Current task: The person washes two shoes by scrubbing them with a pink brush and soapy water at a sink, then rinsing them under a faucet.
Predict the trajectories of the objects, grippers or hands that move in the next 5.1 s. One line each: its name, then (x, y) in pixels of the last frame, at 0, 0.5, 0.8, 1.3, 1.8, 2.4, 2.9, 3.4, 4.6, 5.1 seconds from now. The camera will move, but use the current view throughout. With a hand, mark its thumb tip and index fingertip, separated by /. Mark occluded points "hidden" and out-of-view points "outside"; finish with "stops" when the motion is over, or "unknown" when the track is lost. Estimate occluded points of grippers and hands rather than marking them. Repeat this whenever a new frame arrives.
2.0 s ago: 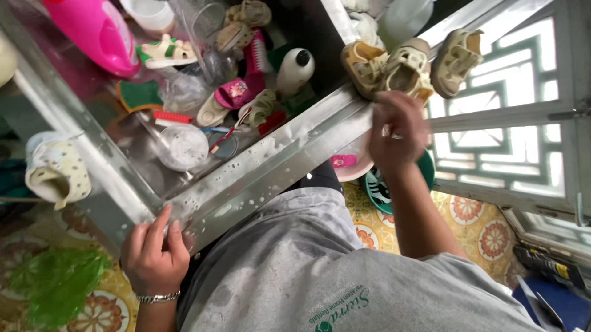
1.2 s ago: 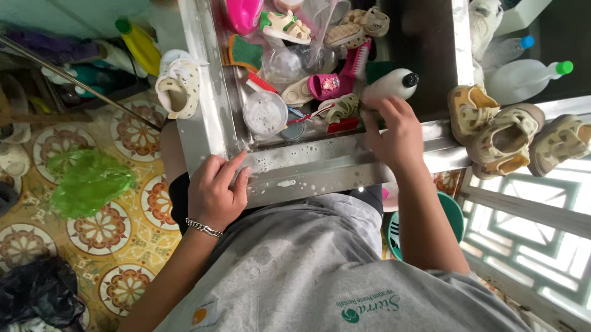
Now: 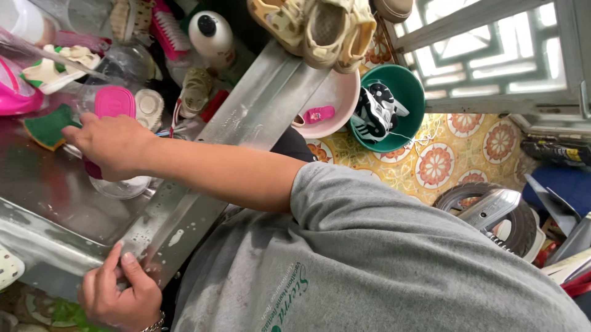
pink child's slipper: (111, 120) (118, 119) (128, 136) (121, 152) (117, 160) (138, 165) stops
cream flower baby sandal: (127, 18) (127, 18) (127, 18) (127, 18) (127, 18) (127, 18) (127, 18) (127, 18) outside outside
left hand: (123, 251)/(118, 245) (123, 252)/(124, 242) (121, 259)/(123, 247) (120, 261)/(114, 252) (117, 259)/(112, 249) (117, 263)/(111, 248) (117, 253)/(107, 242) (115, 252)/(108, 238) (117, 256)/(112, 244) (121, 256)/(113, 244)
right hand: (100, 161)/(77, 141) (100, 170)/(80, 141) (128, 176)/(116, 166) (137, 173)/(85, 164) (126, 186)/(85, 179) outside unknown

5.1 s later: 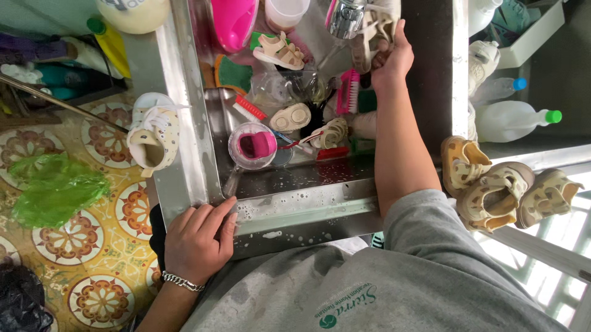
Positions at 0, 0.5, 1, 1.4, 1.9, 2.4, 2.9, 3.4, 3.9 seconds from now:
white dotted baby sneaker: (383, 18) (365, 52) (302, 134) (284, 127) (311, 130) (298, 142) (318, 127) (133, 69) (147, 74)
cream flower baby sandal: (366, 44) (336, 72) (269, 162) (256, 157) (262, 159) (254, 164) (216, 211) (203, 222) (204, 231)
left hand: (233, 213)/(234, 199) (236, 212)/(237, 199) (266, 215)/(230, 174) (267, 187)/(227, 156) (275, 190)/(236, 152) (264, 184)/(223, 144) (208, 231)/(192, 190) (184, 244)/(183, 209) (179, 249)/(177, 215)
right hand: (401, 23)/(392, 27) (375, 70)/(371, 74) (315, 152)/(307, 161) (293, 146)/(290, 142) (332, 143)/(325, 141) (312, 161)/(298, 141) (338, 142)/(318, 134) (148, 64)/(158, 69) (267, 51)/(265, 55)

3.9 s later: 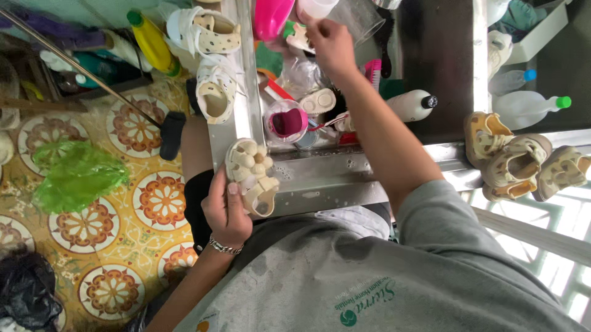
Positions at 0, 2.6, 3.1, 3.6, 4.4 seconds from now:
pink child's slipper: (287, 123) (287, 123) (287, 123) (287, 123) (301, 106)
cream flower baby sandal: (251, 175) hidden (198, 154) (231, 162) (243, 157)
cream flower baby sandal: (301, 39) hidden (253, 162) (281, 169) (284, 167)
right hand: (307, 24)/(303, 30) (338, 123)/(344, 105) (350, 131)/(351, 98) (415, 101)/(413, 86) (305, 96)/(305, 89)

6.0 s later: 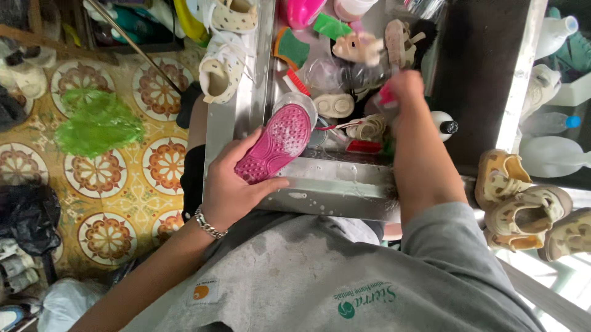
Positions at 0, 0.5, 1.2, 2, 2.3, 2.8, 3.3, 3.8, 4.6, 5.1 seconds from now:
pink child's slipper: (275, 143) (255, 158) (239, 185) (304, 184) (304, 181) (322, 167) (313, 174) (322, 167) (306, 185) (310, 179)
pink scrub brush: (388, 93) (311, 114) (290, 108) (341, 184) (337, 185) (304, 207) (357, 177) (317, 197) (345, 173) (358, 183)
left hand: (289, 184)/(258, 128) (257, 193)/(240, 143) (251, 218)/(231, 168) (311, 212)/(308, 155) (312, 209)/(305, 154) (315, 205)/(310, 155) (309, 204)/(311, 154) (302, 206)/(307, 158) (304, 206)/(314, 167) (310, 209)/(310, 160)
right hand: (395, 79)/(402, 83) (312, 124)/(316, 105) (305, 110)/(311, 104) (323, 200)/(344, 163) (326, 203)/(339, 180) (306, 218)/(313, 192) (339, 198)/(351, 179) (321, 207)/(330, 193) (325, 189)/(340, 179) (340, 199)/(354, 192)

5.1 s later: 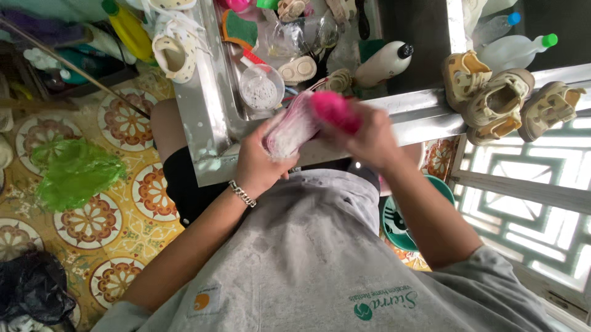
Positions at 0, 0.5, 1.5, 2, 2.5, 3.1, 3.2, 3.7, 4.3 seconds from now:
pink child's slipper: (292, 127) (299, 119) (290, 130) (299, 119) (288, 135) (296, 129) (288, 141) (293, 128) (293, 130)
pink scrub brush: (335, 112) (295, 149) (332, 102) (300, 150) (326, 110) (340, 95) (304, 135) (338, 98) (341, 110)
right hand: (326, 137)/(336, 127) (305, 166)/(306, 142) (326, 134)/(331, 114) (313, 163)/(316, 137) (336, 150)/(331, 114) (325, 124)/(337, 107) (308, 148)/(317, 130) (327, 132)/(337, 108) (333, 140)/(338, 119)

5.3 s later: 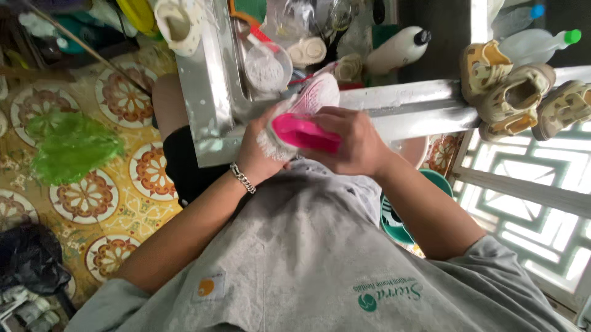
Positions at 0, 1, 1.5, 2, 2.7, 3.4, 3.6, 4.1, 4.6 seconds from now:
pink child's slipper: (305, 106) (226, 104) (243, 106) (295, 105) (310, 96) (302, 105) (310, 95) (303, 104) (304, 108)
pink scrub brush: (306, 133) (313, 69) (317, 37) (336, 87) (321, 119) (340, 96) (319, 121) (351, 87) (356, 87)
left hand: (303, 141)/(289, 105) (249, 152)/(227, 107) (254, 130)/(237, 110) (301, 118)/(306, 99) (307, 132)/(306, 132) (314, 133)/(302, 124) (313, 132)/(307, 124) (312, 125)/(305, 122) (313, 126)/(303, 128)
right hand: (314, 143)/(320, 126) (280, 85)/(268, 74) (305, 64)/(322, 53) (320, 107)/(341, 105) (310, 129)/(324, 121) (327, 115)/(342, 109) (316, 129)/(327, 118) (334, 123)/(346, 106) (340, 109)/(352, 98)

